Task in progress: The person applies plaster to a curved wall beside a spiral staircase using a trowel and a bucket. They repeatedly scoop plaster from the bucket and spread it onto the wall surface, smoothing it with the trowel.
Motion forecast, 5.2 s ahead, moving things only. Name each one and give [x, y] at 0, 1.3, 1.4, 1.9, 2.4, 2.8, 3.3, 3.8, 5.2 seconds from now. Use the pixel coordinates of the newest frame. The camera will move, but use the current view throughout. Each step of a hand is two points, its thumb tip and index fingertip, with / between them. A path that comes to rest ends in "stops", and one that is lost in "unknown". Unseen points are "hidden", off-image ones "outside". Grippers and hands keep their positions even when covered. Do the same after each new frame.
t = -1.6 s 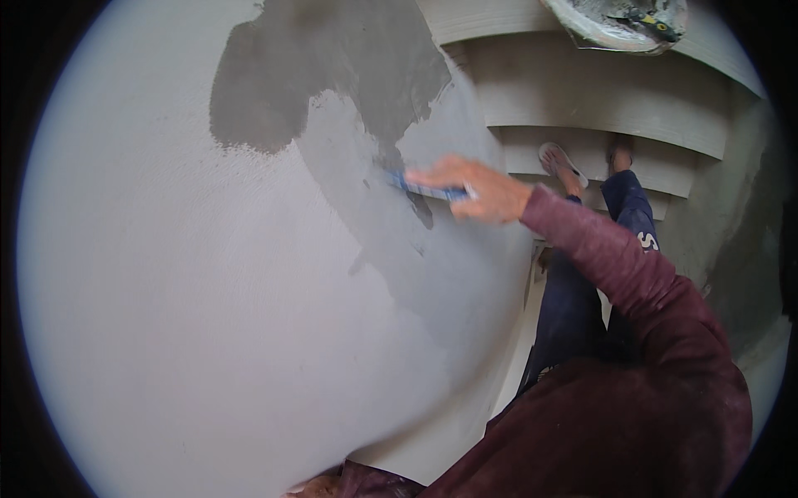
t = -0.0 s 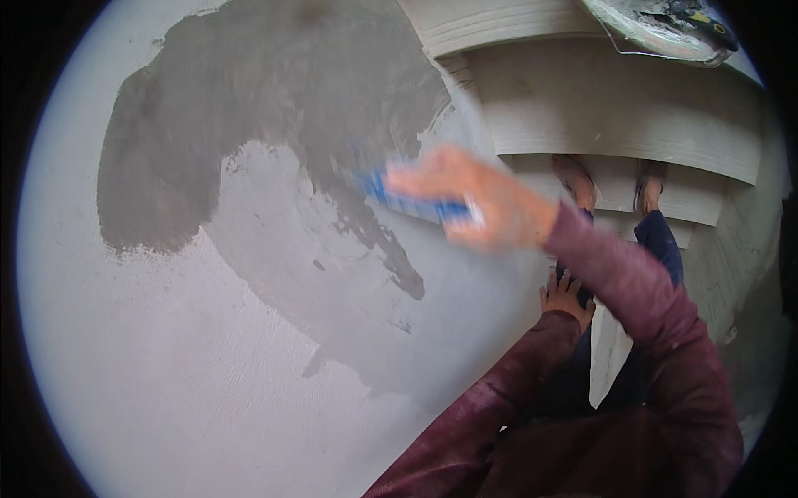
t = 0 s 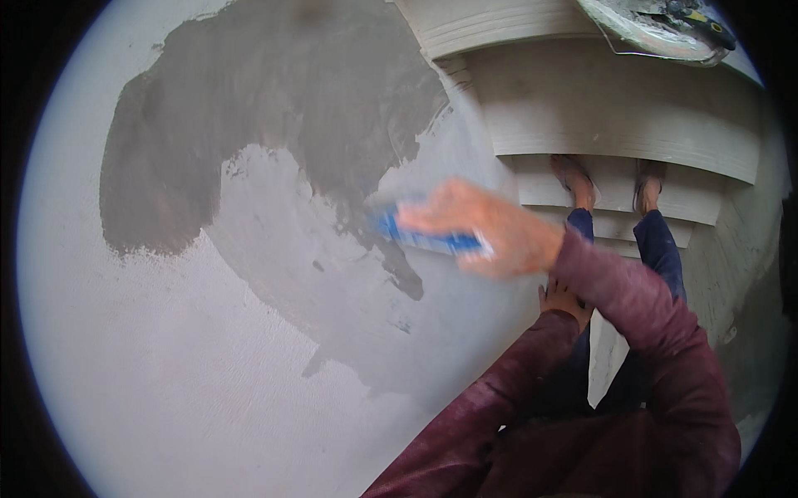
blue plastic scraper: [418, 234] [378, 163] [362, 232] [444, 89] [455, 77] [448, 144] [400, 147] [448, 75] [409, 127]
right hand: [464, 246]/[405, 215] [417, 213]/[385, 179] [410, 278]/[368, 220] [466, 112]/[451, 104] [467, 110]/[451, 75] [482, 186]/[443, 145] [444, 194]/[401, 156] [464, 87]/[466, 92] [441, 168]/[409, 130]

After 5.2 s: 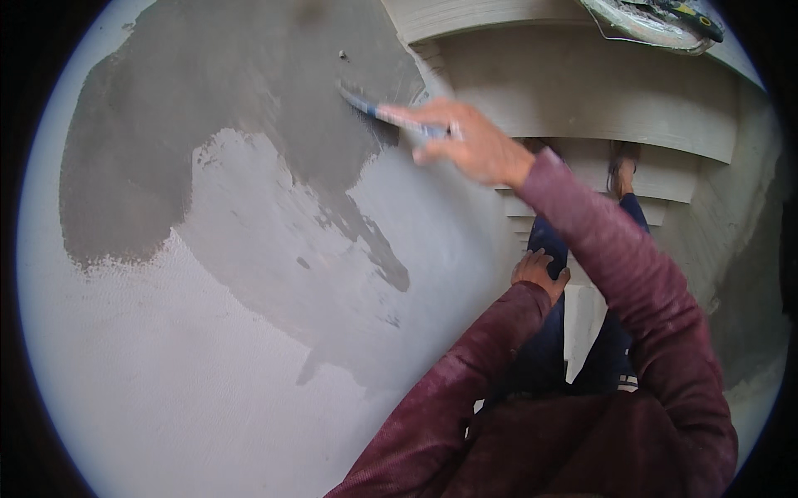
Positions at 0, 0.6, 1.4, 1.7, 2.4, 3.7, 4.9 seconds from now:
blue plastic scraper: [387, 115] [407, 149] [402, 171] [410, 163] [381, 198] [449, 115] [453, 96]
left hand: [565, 274]/[548, 258] [568, 273]/[550, 254] [566, 270]/[549, 255] [570, 271]/[555, 251] [574, 260]/[558, 245] [566, 267]/[551, 251] [564, 268]/[549, 254]
right hand: [422, 155]/[387, 118] [423, 160]/[413, 165] [455, 184]/[407, 152] [438, 224]/[413, 161] [417, 241]/[384, 199] [471, 147]/[447, 127] [475, 121]/[458, 116]

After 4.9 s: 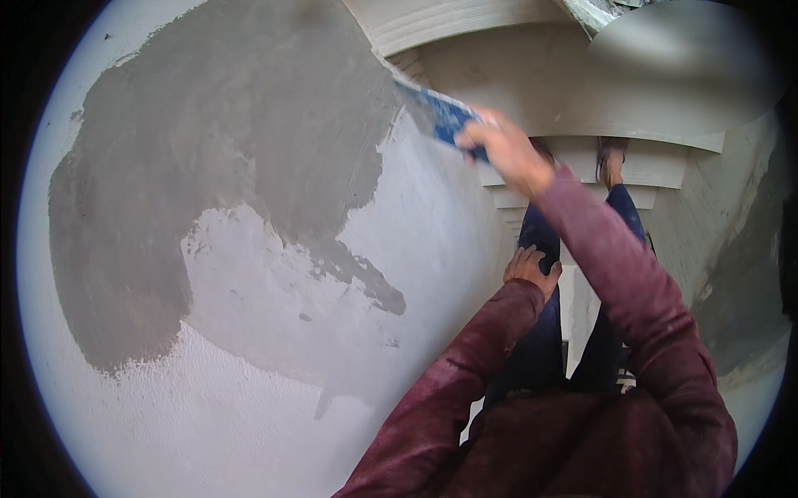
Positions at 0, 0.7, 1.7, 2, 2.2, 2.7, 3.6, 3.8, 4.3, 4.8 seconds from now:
blue plastic scraper: [436, 115] [409, 166] [597, 378] [578, 378] [544, 397] [630, 365] hidden hidden hidden hidden
metal putty knife with black and yellow handle: [684, 22] [684, 22] [684, 22] [685, 15] outside hidden hidden hidden hidden hidden
left hand: [556, 267]/[541, 253] [567, 269]/[550, 254] [615, 400]/[598, 353] [548, 432]/[533, 380] [522, 449]/[509, 394] [539, 444]/[543, 340] outside outside unknown
right hand: [461, 142]/[443, 134] [451, 189]/[421, 169] [627, 453]/[632, 382] [689, 49]/[677, 14] [647, 3]/outside unknown

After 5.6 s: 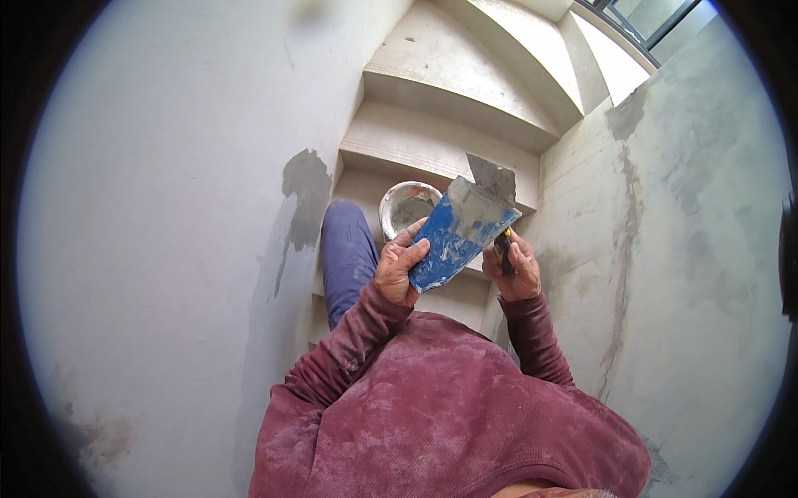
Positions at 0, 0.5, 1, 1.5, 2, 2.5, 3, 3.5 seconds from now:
blue plastic scraper: [458, 232] [464, 234] [460, 213] [446, 231] [447, 229] [414, 182] [431, 187] [454, 249]
metal putty knife with black and yellow handle: [499, 199] [504, 241] [521, 246] [490, 191] [490, 227] [530, 235] [524, 234] [524, 227]
left hand: [424, 243]/[434, 219] [430, 244]/[439, 219] [426, 222]/[437, 198] [419, 240]/[427, 217] [415, 238]/[425, 216] [385, 196]/[374, 167] [396, 203]/[392, 167] [425, 242]/[447, 212]
right hand: [518, 244]/[490, 218] [514, 272]/[496, 244] [522, 281]/[519, 255] [475, 241]/[495, 208] [481, 260]/[493, 226] [544, 278]/[542, 248] [541, 270]/[532, 245] [548, 265]/[535, 237]

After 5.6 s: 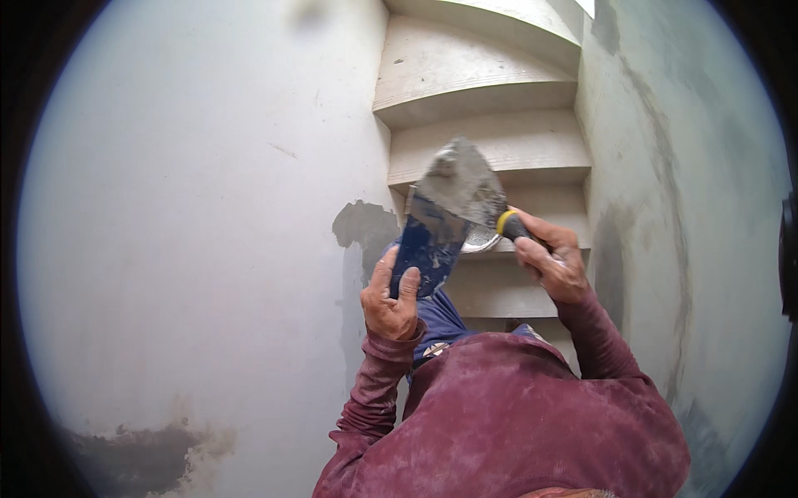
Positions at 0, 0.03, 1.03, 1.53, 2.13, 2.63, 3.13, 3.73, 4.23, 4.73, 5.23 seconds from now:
blue plastic scraper: [430, 243] [419, 236] [369, 193] [396, 174] [413, 181] [411, 204] [415, 208] [430, 218] [427, 212] [429, 224] [435, 239]
metal putty knife with black and yellow handle: [483, 203] [489, 199] [497, 213] [490, 218] [495, 209] [469, 203] [466, 204] [466, 197] [475, 189] [462, 219] [479, 198]
left hand: [412, 269]/[395, 247] [404, 262]/[386, 242] [366, 211]/[363, 204] [391, 183]/[387, 179] [394, 187]/[400, 184] [417, 215]/[426, 225] [420, 217]/[429, 230] [434, 229]/[436, 242] [430, 225]/[434, 236] [419, 218]/[428, 234] [417, 217]/[425, 229]
right hand: [519, 246]/[507, 215] [524, 243]/[512, 215] [513, 234]/[514, 218] [489, 218]/[495, 213] [505, 219]/[508, 213] [487, 233]/[484, 202] [492, 227]/[480, 199] [495, 216]/[478, 188] [491, 213]/[488, 187] [473, 246]/[474, 234] [493, 220]/[490, 215]

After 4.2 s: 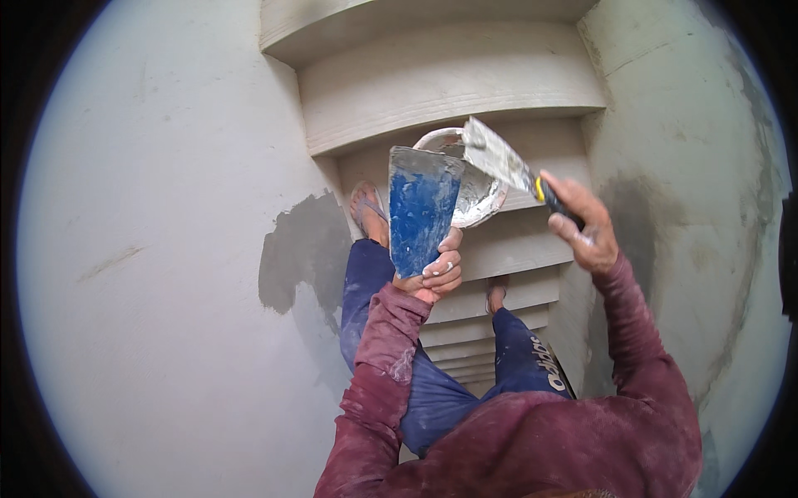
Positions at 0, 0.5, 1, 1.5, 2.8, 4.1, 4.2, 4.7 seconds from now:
blue plastic scraper: [421, 208] [420, 217] [437, 244] [346, 205] [415, 196] [419, 135] [416, 130] [353, 143]
metal putty knife with black and yellow handle: [517, 174] [494, 226] [504, 174] [490, 176] [518, 164] hidden hidden [465, 179]
left hand: [434, 234]/[441, 249] [402, 212]/[420, 234] [399, 213]/[414, 227] [360, 211]/[363, 226] [407, 210]/[421, 209] [429, 166]/[415, 146] [421, 164]/[406, 144] [354, 159]/[345, 153]
right hand: [550, 221]/[542, 174] [526, 282]/[514, 248] [537, 219]/[521, 199] [506, 196]/[509, 186] [535, 174]/[537, 175] [477, 171]/[476, 170] [475, 171]/[474, 171] [474, 180]/[468, 176]

